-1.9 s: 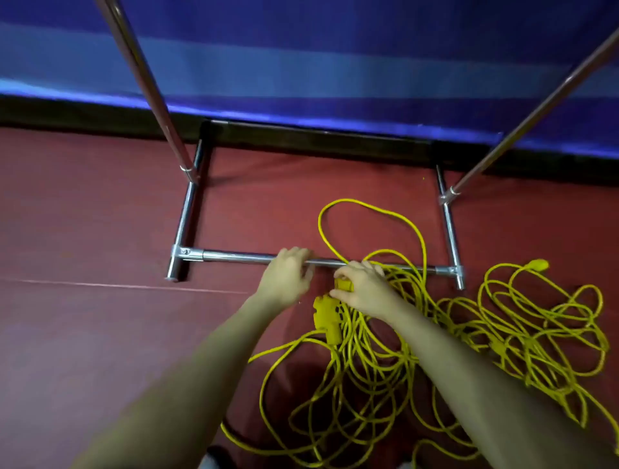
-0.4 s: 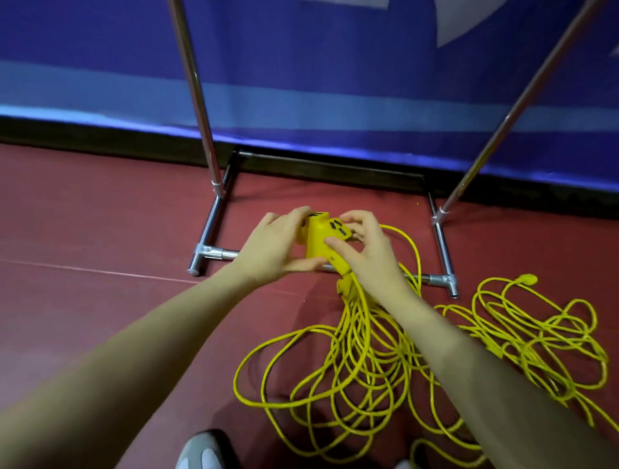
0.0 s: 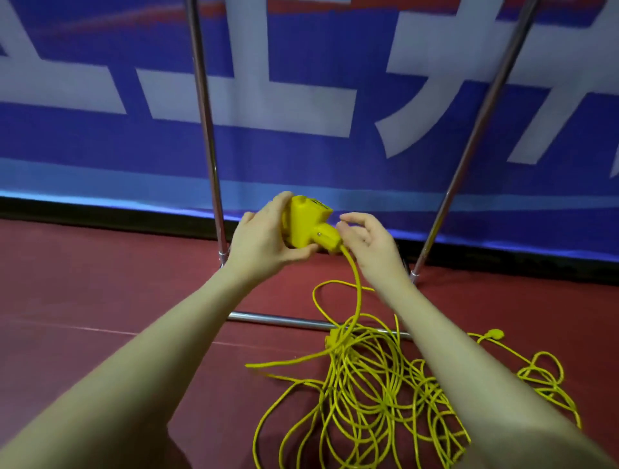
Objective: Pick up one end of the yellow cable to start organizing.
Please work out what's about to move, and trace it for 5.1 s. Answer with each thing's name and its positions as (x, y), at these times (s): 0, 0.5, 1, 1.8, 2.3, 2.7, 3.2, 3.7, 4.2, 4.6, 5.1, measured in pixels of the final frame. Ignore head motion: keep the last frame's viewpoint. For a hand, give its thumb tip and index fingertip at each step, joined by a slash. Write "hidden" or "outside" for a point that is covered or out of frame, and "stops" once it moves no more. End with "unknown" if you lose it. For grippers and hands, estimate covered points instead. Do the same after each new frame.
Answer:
yellow extension cable with socket block: (350, 363) (347, 378) (343, 380) (337, 374) (332, 374) (325, 372) (326, 377) (330, 382) (325, 384) stops
left hand: (319, 245)/(293, 195) (293, 240)/(255, 213) (301, 225)/(332, 245) (266, 200)/(263, 190) (272, 222)/(259, 207) (289, 219)/(276, 208) (277, 205)/(260, 201) (244, 200)/(239, 194) (270, 214)/(244, 193) (270, 214)/(268, 205) (242, 208)/(241, 203)
right hand: (338, 226)/(337, 221) (337, 226)/(336, 246) (338, 234)/(326, 257) (330, 275)/(324, 289) (309, 269)/(302, 287) (308, 246)/(299, 262) (313, 252)/(303, 263) (311, 278)/(306, 302) (307, 250)/(289, 276) (312, 256)/(302, 271) (319, 271)/(313, 291)

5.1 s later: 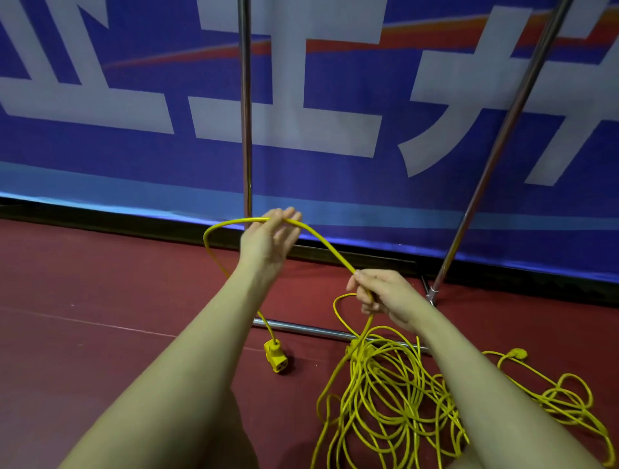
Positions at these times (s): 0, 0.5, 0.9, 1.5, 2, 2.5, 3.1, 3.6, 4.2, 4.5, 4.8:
yellow extension cable with socket block: (366, 371) (364, 369) (364, 366) (365, 367) (364, 367) (372, 369) (378, 373) (365, 369) (364, 369) (379, 370) (377, 369)
left hand: (286, 213)/(284, 210) (284, 209)/(279, 204) (335, 233)/(329, 222) (341, 240)/(328, 226) (340, 232)/(331, 224) (297, 221)/(298, 220) (290, 223)/(293, 218) (318, 228)/(310, 221) (338, 243)/(328, 231) (290, 220)/(280, 218) (348, 243)/(340, 235)
right hand: (352, 273)/(347, 290) (353, 279)/(349, 297) (350, 262)/(339, 277) (353, 266)/(342, 276) (357, 262)/(352, 279) (363, 279)/(359, 294) (363, 291)/(362, 307) (357, 280)/(351, 295) (355, 278)/(348, 292) (364, 283)/(359, 302) (358, 270)/(353, 288)

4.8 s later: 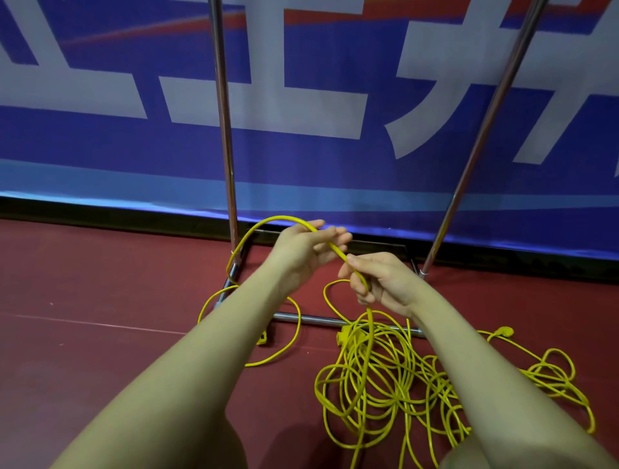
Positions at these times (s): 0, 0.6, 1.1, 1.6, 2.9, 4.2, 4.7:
left hand: (333, 230)/(325, 222) (283, 207)/(285, 205) (258, 199)/(242, 195) (310, 215)/(304, 209) (313, 221)/(299, 209) (323, 227)/(319, 209) (337, 232)/(333, 225)
right hand: (345, 257)/(340, 276) (352, 258)/(344, 276) (346, 268)/(341, 289) (343, 258)/(331, 276) (346, 259)/(337, 276) (346, 260)/(339, 281) (350, 264)/(344, 281)

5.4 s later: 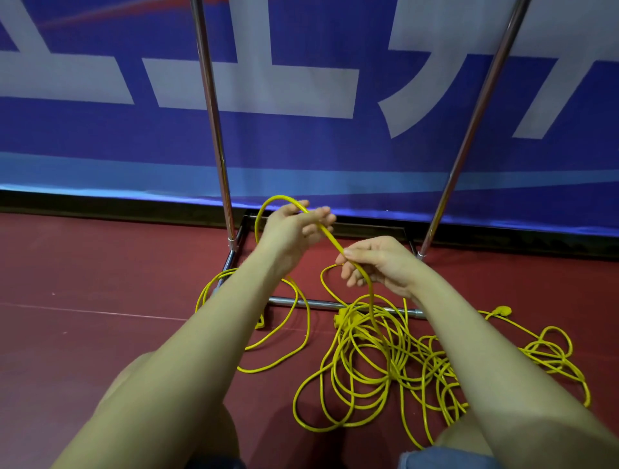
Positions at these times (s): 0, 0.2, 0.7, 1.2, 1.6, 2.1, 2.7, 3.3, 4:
left hand: (324, 211)/(312, 201) (322, 197)/(314, 183) (300, 184)/(307, 185) (309, 183)/(304, 173) (317, 190)/(320, 191) (290, 185)/(285, 178) (319, 181)/(318, 169) (317, 210)/(309, 199) (326, 212)/(330, 209)
right hand: (341, 254)/(338, 264) (344, 232)/(336, 248) (352, 240)/(349, 256) (353, 234)/(347, 257) (355, 232)/(351, 249) (343, 256)/(339, 272) (349, 233)/(337, 251) (336, 235)/(330, 252) (339, 240)/(331, 254)

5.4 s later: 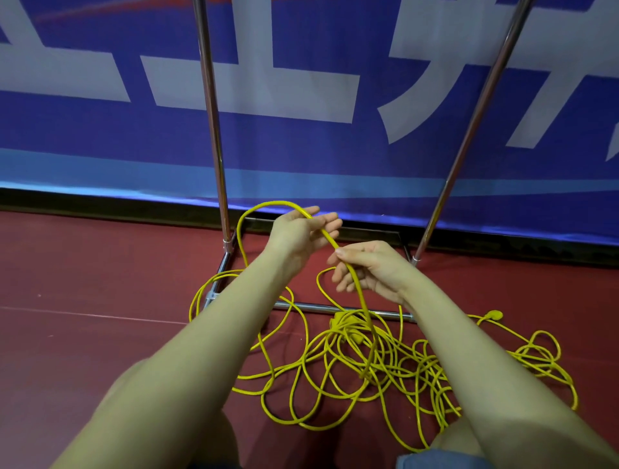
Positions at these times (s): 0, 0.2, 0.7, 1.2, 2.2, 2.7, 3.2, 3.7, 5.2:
yellow extension cable with socket block: (369, 346) (368, 344) (365, 343) (370, 344) (376, 343) (374, 345) (368, 347) (368, 346) (353, 338)
left hand: (325, 222)/(324, 210) (313, 210)/(308, 194) (333, 220)/(320, 205) (292, 207)/(279, 188) (335, 209)/(321, 186) (297, 195)/(276, 175) (318, 201)/(315, 185) (332, 223)/(325, 204) (322, 205)/(307, 193)
right hand: (333, 251)/(327, 264) (340, 251)/(328, 263) (343, 257)/(333, 263) (345, 265)/(337, 275) (348, 249)/(342, 254) (352, 253)/(340, 263) (346, 246)/(338, 260) (347, 250)/(342, 256) (346, 256)/(337, 260)

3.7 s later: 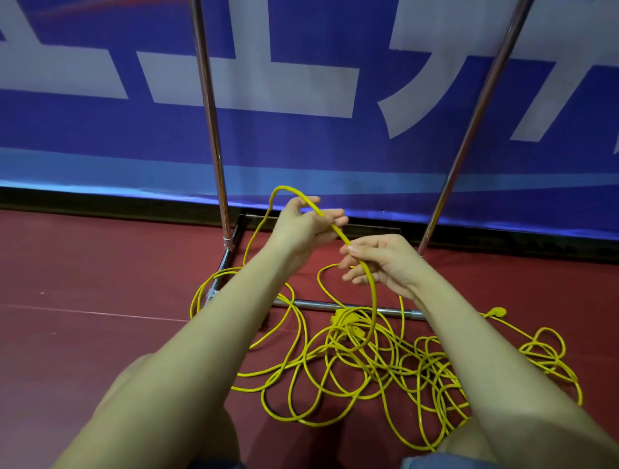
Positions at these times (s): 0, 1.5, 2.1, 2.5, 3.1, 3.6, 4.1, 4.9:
yellow extension cable with socket block: (366, 344) (351, 336) (351, 340) (351, 341) (357, 341) stops
left hand: (330, 220)/(322, 201) (319, 201)/(304, 190) (293, 189)/(270, 171) (327, 210)/(302, 182) (310, 194)/(278, 182) (290, 193)/(253, 176) (335, 218)/(320, 196) (325, 205)/(307, 190)
right hand: (345, 248)/(339, 253) (343, 254)/(335, 258) (337, 252)/(333, 263) (343, 241)/(336, 251) (341, 259)/(332, 266) (348, 260)/(334, 271) (339, 254)/(329, 261) (349, 240)/(340, 246)

